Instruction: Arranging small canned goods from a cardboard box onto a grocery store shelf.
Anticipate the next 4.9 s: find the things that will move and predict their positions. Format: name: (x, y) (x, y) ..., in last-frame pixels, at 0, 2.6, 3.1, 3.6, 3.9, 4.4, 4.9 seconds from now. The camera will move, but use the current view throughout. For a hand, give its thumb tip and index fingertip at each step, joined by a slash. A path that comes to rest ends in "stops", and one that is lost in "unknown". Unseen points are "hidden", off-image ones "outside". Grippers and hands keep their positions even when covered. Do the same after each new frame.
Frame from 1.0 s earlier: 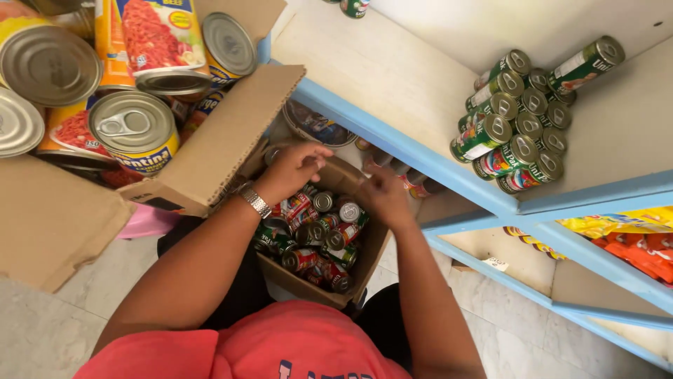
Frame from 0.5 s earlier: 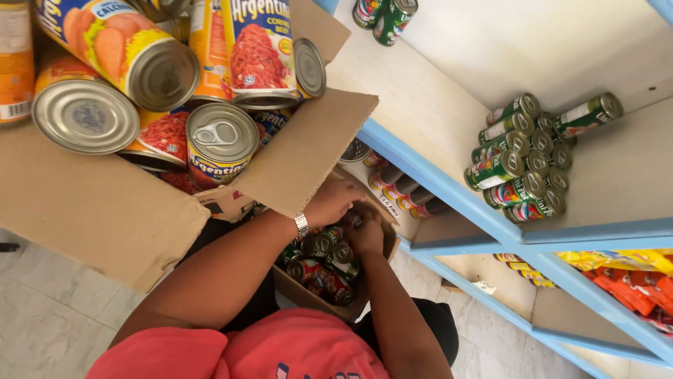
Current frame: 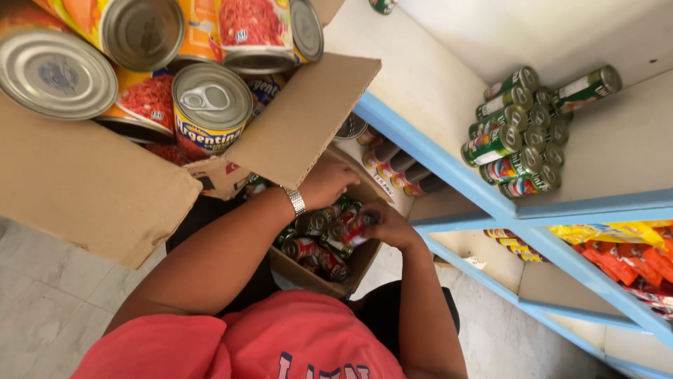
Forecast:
small green Uni-Pak can: (383, 5) (426, 76) (450, 128) (451, 131) (459, 132) (451, 128) (535, 134)
left hand: (344, 188)/(354, 183) (318, 242)/(329, 235) (361, 210)/(377, 202) (421, 162)/(446, 136) (434, 144)/(459, 114) (430, 145)/(444, 120) (505, 146)/(543, 113)
right hand: (364, 236)/(359, 214) (412, 68)/(440, 36) (423, 133)/(475, 115) (423, 150)/(459, 134) (427, 150)/(458, 135) (424, 146)/(442, 138) (490, 150)/(528, 131)

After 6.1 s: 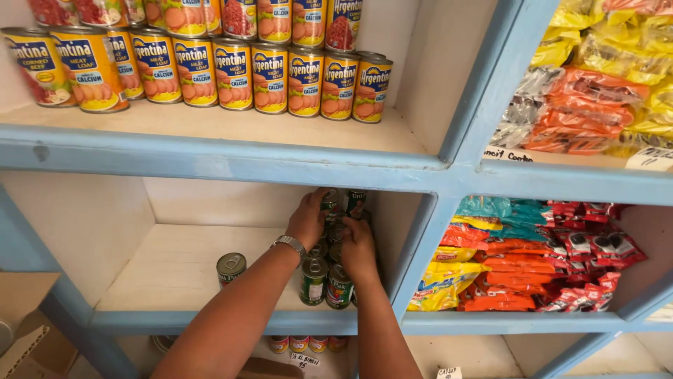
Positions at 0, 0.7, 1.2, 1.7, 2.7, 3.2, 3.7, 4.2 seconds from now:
small green Uni-Pak can: (232, 270) (232, 270) (232, 270) (250, 272) (327, 275) (333, 274) (350, 236) (359, 207)
left hand: (323, 213)/(325, 188) (322, 208)/(331, 181) (241, 264)/(244, 244) (253, 281)/(254, 249) (322, 293)/(328, 256) (330, 294)/(334, 256) (348, 248)/(351, 220) (354, 223)/(361, 199)
right hand: (347, 231)/(343, 219) (339, 212)/(339, 202) (320, 276)/(319, 255) (302, 306)/(305, 283) (321, 300)/(333, 264) (328, 297)/(337, 262) (351, 271)/(364, 244) (373, 226)/(364, 220)

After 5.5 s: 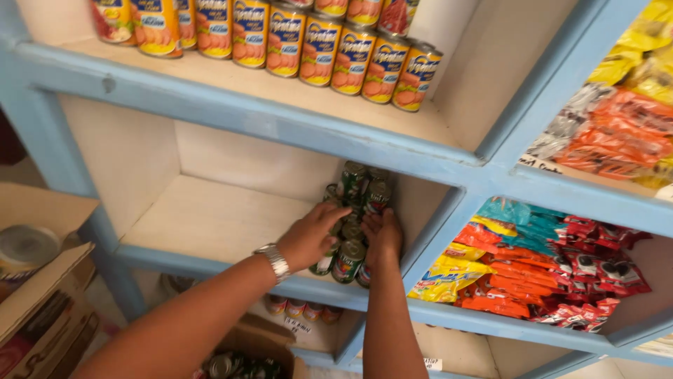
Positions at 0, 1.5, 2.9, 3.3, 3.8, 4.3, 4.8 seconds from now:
small green Uni-Pak can: hidden hidden (262, 377) (251, 354) (259, 374) (235, 373) outside
left hand: (331, 242)/(347, 211) outside outside (228, 371)/(230, 336) outside/(255, 346) outside/(240, 348) outside/(230, 356)
right hand: (390, 211)/(380, 210) outside (289, 364)/(289, 359) (284, 344)/(273, 339) (276, 355)/(270, 342) outside/(237, 363) outside/(239, 367)

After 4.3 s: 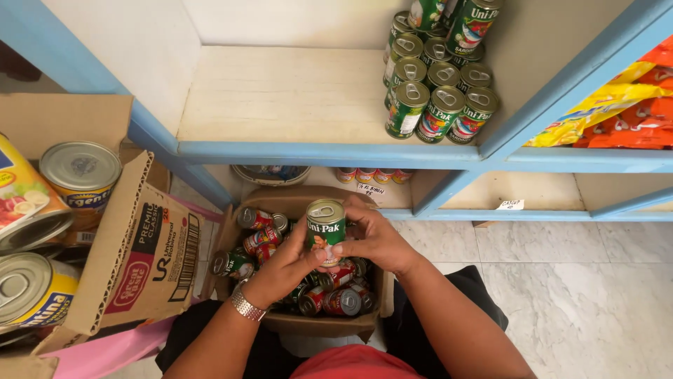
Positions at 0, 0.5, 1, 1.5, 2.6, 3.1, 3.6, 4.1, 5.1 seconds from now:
small green Uni-Pak can: (326, 231) (332, 245) (329, 243) (331, 214) (384, 129) (398, 59) (400, 43) (400, 39) (408, 31)
left hand: (325, 251)/(323, 209) (322, 259)/(318, 216) (319, 259)/(319, 220) (323, 227)/(318, 188) (382, 148)/(382, 104) (398, 78)/(402, 33) (399, 58)/(406, 15) (397, 52)/(406, 12) (303, 182)/(310, 167)
right hand: (335, 251)/(325, 222) (345, 251)/(326, 225) (342, 247)/(327, 222) (350, 231)/(344, 204) (384, 161)/(393, 149) (378, 131)/(409, 84) (378, 89)/(401, 60) (379, 92)/(388, 60) (368, 124)/(360, 100)

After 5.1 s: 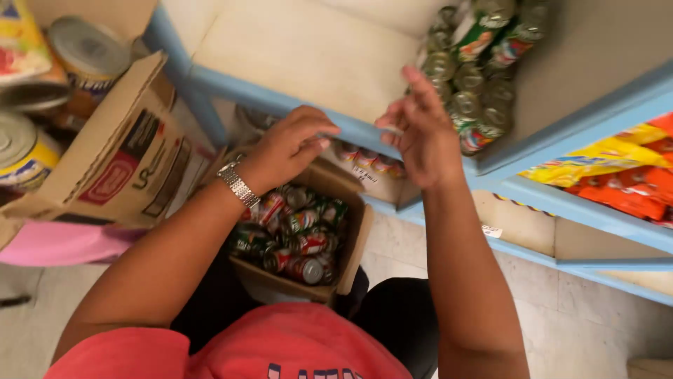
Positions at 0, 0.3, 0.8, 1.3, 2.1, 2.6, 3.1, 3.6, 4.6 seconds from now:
small green Uni-Pak can: hidden hidden hidden (300, 194) (367, 140) (428, 130) (443, 118) (491, 73) (501, 59)
left hand: (325, 146)/(338, 132) (298, 161)/(305, 153) (307, 194)/(316, 183) (299, 186)/(310, 173) (350, 157)/(362, 115) (414, 153)/(436, 106) (429, 138)/(453, 98) (476, 92)/(513, 49) (485, 72)/(517, 35)
right hand: (410, 107)/(410, 79) (336, 203)/(336, 193) (322, 227)/(308, 209) (307, 213)/(300, 184) (352, 159)/(379, 125) (407, 149)/(446, 123) (419, 147)/(466, 124) (420, 135)/(471, 109) (430, 125)/(468, 103)

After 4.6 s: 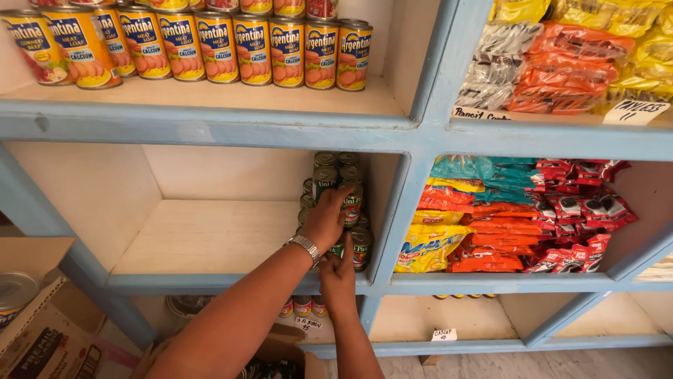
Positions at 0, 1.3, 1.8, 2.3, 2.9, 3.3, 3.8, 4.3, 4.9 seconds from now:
small green Uni-Pak can: hidden hidden (285, 374) (232, 345) (250, 316) (273, 295) (313, 275) (350, 251) (361, 230)
left hand: (345, 213)/(351, 187) (219, 340)/(226, 330) (223, 365)/(232, 352) (210, 349)/(217, 327) (239, 337)/(235, 291) (269, 317)/(262, 274) (311, 298)/(306, 255) (343, 267)/(350, 232) (357, 241)/(358, 209)
right hand: (324, 260)/(349, 235) (271, 378)/(267, 360) (284, 377)/(288, 378) (245, 353)/(237, 345) (252, 347)/(248, 307) (273, 323)/(278, 281) (312, 299)/(320, 259) (345, 273)/(365, 246) (340, 276)/(355, 245)

